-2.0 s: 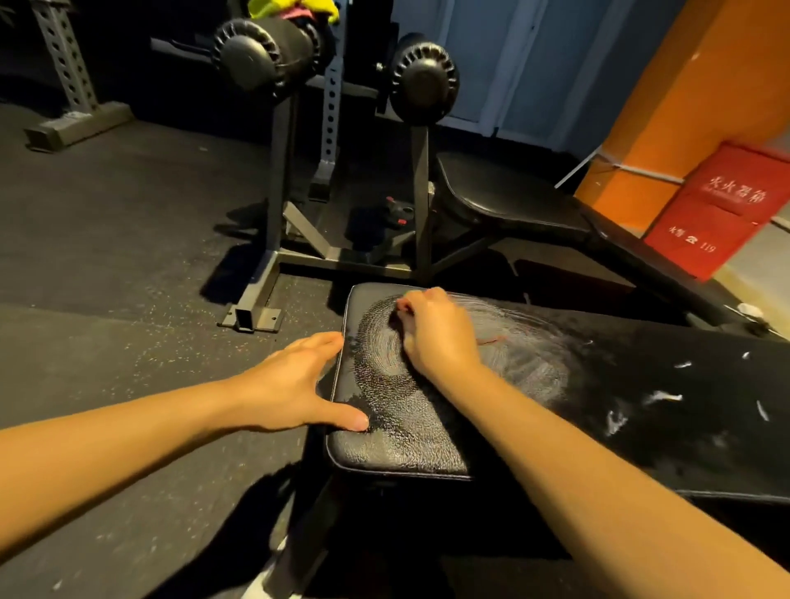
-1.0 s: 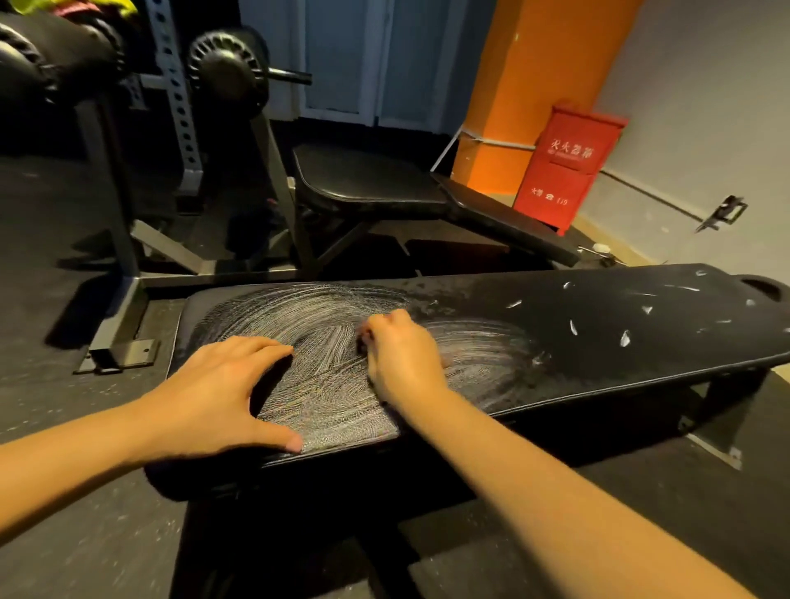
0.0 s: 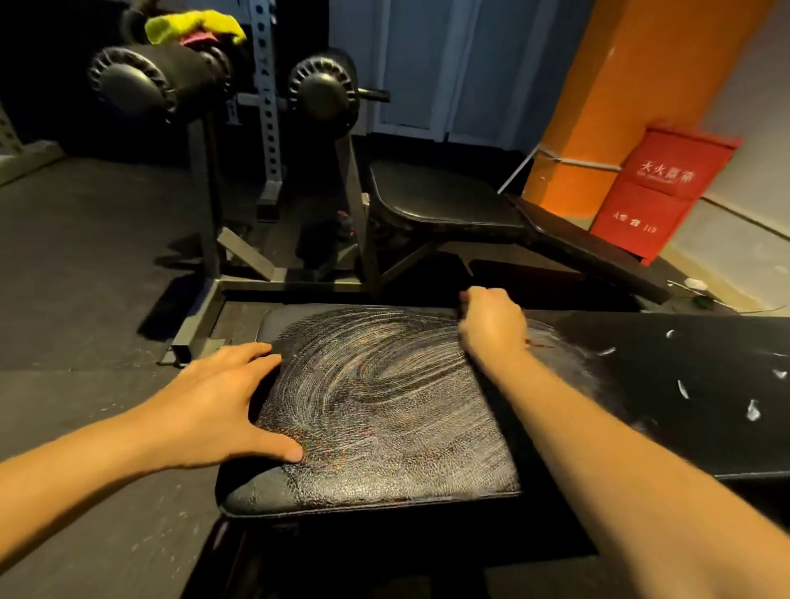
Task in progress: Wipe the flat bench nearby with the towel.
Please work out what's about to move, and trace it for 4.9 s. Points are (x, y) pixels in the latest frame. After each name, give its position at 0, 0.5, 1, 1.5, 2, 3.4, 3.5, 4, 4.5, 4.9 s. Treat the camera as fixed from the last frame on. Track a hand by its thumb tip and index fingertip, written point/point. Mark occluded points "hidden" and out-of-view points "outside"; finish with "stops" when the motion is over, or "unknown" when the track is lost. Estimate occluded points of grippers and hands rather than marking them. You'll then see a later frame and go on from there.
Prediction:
small reddish-brown towel: (468, 304) (443, 302) (299, 305) (303, 327) (274, 392) (293, 452) (373, 361) (522, 377) (573, 397) (554, 341)
left hand: (303, 456)/(285, 344) (270, 461)/(258, 369) (254, 484)/(250, 385) (226, 487)/(250, 375) (222, 499)/(249, 375) (230, 518)/(249, 382) (228, 521)/(252, 386) (299, 493)/(308, 366) (382, 515)/(403, 390) (364, 504)/(369, 376)
right hand: (474, 313)/(471, 300) (445, 308)/(449, 305) (301, 293)/(298, 294) (297, 312)/(296, 311) (280, 389)/(261, 382) (302, 449)/(273, 446) (364, 336)/(358, 330) (522, 371)/(529, 362) (575, 403)/(579, 386) (557, 347)/(559, 339)

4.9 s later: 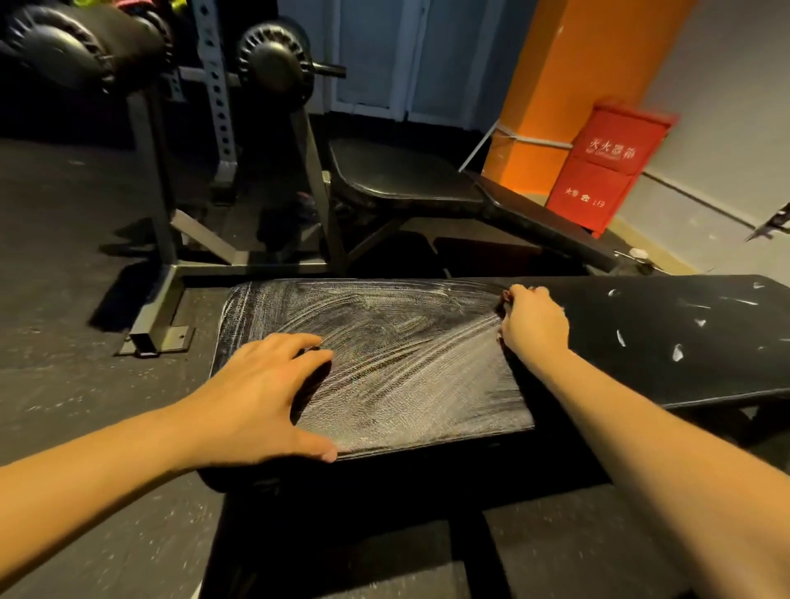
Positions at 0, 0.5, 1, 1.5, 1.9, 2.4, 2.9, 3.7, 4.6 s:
small reddish-brown towel: (509, 303) (482, 286) (399, 300) (255, 372) (202, 360) (269, 336) (420, 305) (326, 420) (285, 372)
left hand: (339, 453)/(337, 342) (261, 366)/(233, 333) (226, 369)/(222, 337) (228, 390)/(220, 331) (229, 390)/(215, 374) (221, 394)/(217, 375) (217, 397)/(214, 372) (294, 475)/(250, 334) (309, 462)/(244, 333)
right hand: (512, 308)/(514, 301) (484, 294)/(486, 289) (398, 300)/(395, 296) (262, 375)/(242, 369) (209, 365)/(199, 365) (271, 329)/(255, 328) (422, 309)/(420, 298) (332, 433)/(318, 412) (291, 381)/(275, 368)

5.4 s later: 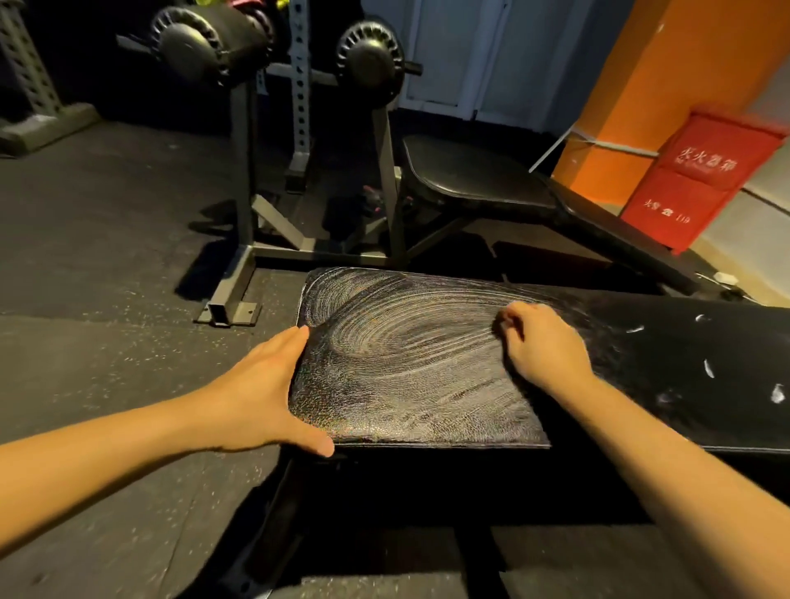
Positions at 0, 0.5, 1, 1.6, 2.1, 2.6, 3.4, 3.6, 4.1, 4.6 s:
small reddish-brown towel: (510, 322) (319, 408) (297, 407) (353, 270) (526, 299) (512, 356) (440, 296) (382, 321) (288, 295) (323, 347)
left hand: (338, 455)/(311, 321) (299, 445)/(303, 349) (268, 436)/(286, 372) (288, 434)/(300, 342) (300, 441)/(310, 358) (320, 460)/(301, 374) (350, 466)/(318, 363) (351, 464)/(313, 372) (352, 455)/(312, 353) (343, 459)/(315, 355)
right hand: (507, 323)/(502, 315) (329, 420)/(310, 405) (309, 415)/(284, 406) (348, 273)/(346, 269) (525, 300)/(528, 295) (513, 355)/(513, 347) (441, 303)/(444, 292) (387, 330)/(374, 319) (295, 303)/(289, 298) (329, 353)/(314, 349)

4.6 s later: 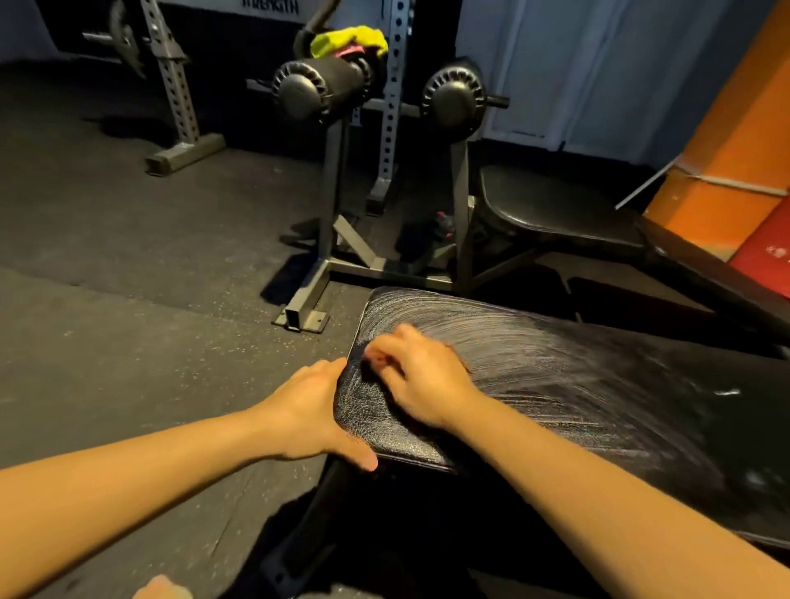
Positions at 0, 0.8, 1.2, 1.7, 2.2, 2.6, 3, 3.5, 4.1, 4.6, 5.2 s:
small reddish-brown towel: (377, 359) (413, 315) (569, 338) (595, 398) (527, 426) (487, 413) (506, 420) (391, 408) (397, 359) (359, 336) (458, 327)
left hand: (381, 468)/(369, 366) (351, 453)/(344, 353) (395, 467)/(362, 364) (416, 469)/(375, 333) (414, 468)/(372, 337) (454, 408)/(458, 393) (471, 398)/(465, 388) (364, 363)/(370, 353) (352, 398)/(338, 365) (344, 422)/(322, 383) (391, 369)/(367, 314)
right hand: (381, 366)/(369, 360) (411, 316)/(407, 309) (567, 344)/(571, 342) (593, 400)/(594, 391) (517, 376)/(498, 360) (493, 359)/(477, 354) (520, 361)/(506, 363) (361, 439)/(378, 393) (377, 365)/(390, 333) (350, 343)/(344, 328) (459, 324)/(451, 313)

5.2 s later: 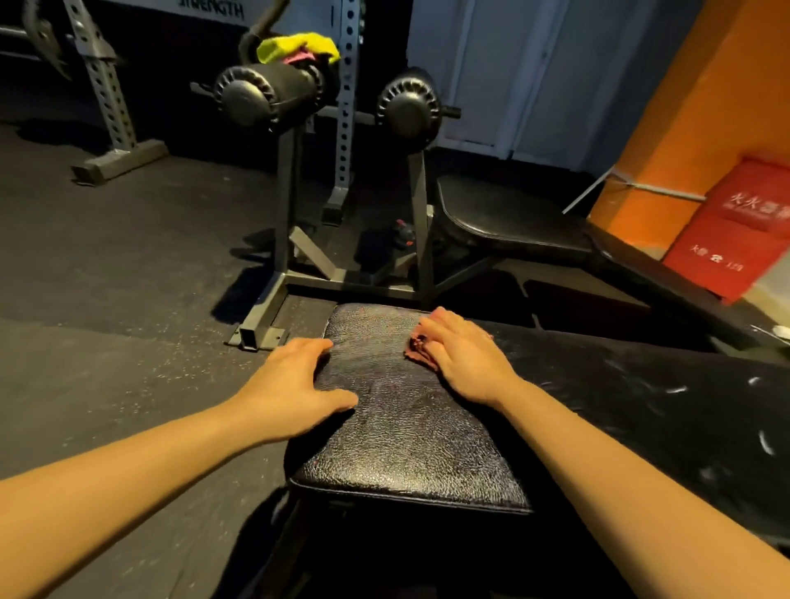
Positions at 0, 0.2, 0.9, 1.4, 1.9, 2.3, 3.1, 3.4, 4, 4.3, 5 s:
small reddish-brown towel: (426, 343) (535, 352) (453, 433) outside (757, 422) (606, 387) (722, 400) (772, 390) outside outside outside
left hand: (358, 394)/(331, 335) (390, 406)/(374, 341) (437, 375)/(436, 343) (578, 446)/(565, 394) (596, 401)/(572, 361) (577, 389)/(548, 366) (642, 424)/(571, 382) (653, 441)/(594, 408) (714, 458)/(665, 417) (757, 462)/(699, 405) outside/(722, 414)
right hand: (427, 340)/(418, 328) (532, 346)/(538, 346) (434, 442)/(448, 407) outside (769, 421)/(757, 418) (601, 406)/(593, 374) (732, 420)/(702, 396) (767, 398)/(756, 389) outside outside/(758, 424) outside

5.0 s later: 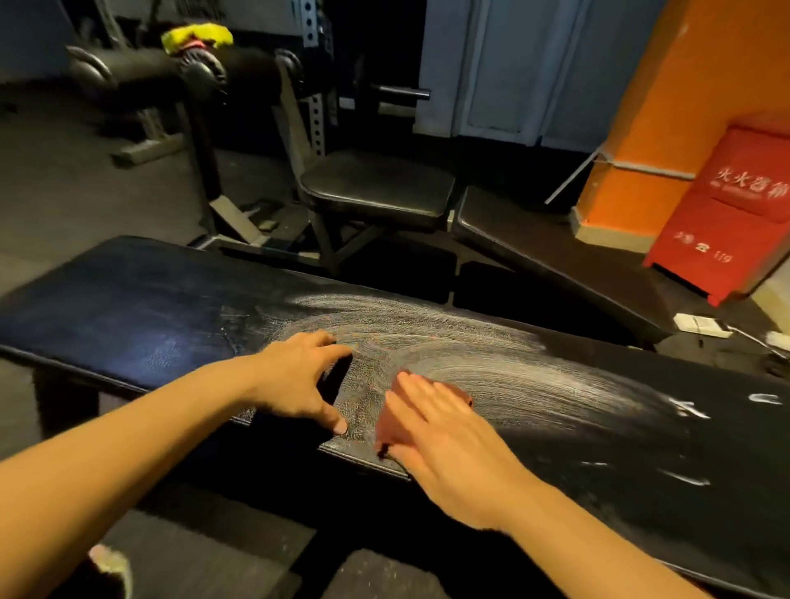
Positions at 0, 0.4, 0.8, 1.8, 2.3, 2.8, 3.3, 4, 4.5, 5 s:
small reddish-brown towel: (405, 413) (513, 390) (497, 350) (346, 303) (470, 343) (666, 476) (683, 500) outside (765, 438) (703, 410)
left hand: (347, 429)/(353, 343) (351, 455)/(343, 357) (301, 428)/(299, 328) (246, 426)/(212, 372) (315, 436)/(287, 387) (498, 508)/(469, 385) (559, 456)/(527, 394) (564, 463)/(536, 389) (566, 473)/(535, 388) (565, 474)/(535, 386)
right hand: (390, 445)/(388, 384) (464, 388)/(487, 360) (485, 353)/(505, 333) (335, 302)/(351, 291) (467, 344)/(476, 329) (665, 475)/(668, 445) (695, 510)/(692, 475) outside (757, 435)/(762, 435) (695, 417)/(690, 414)

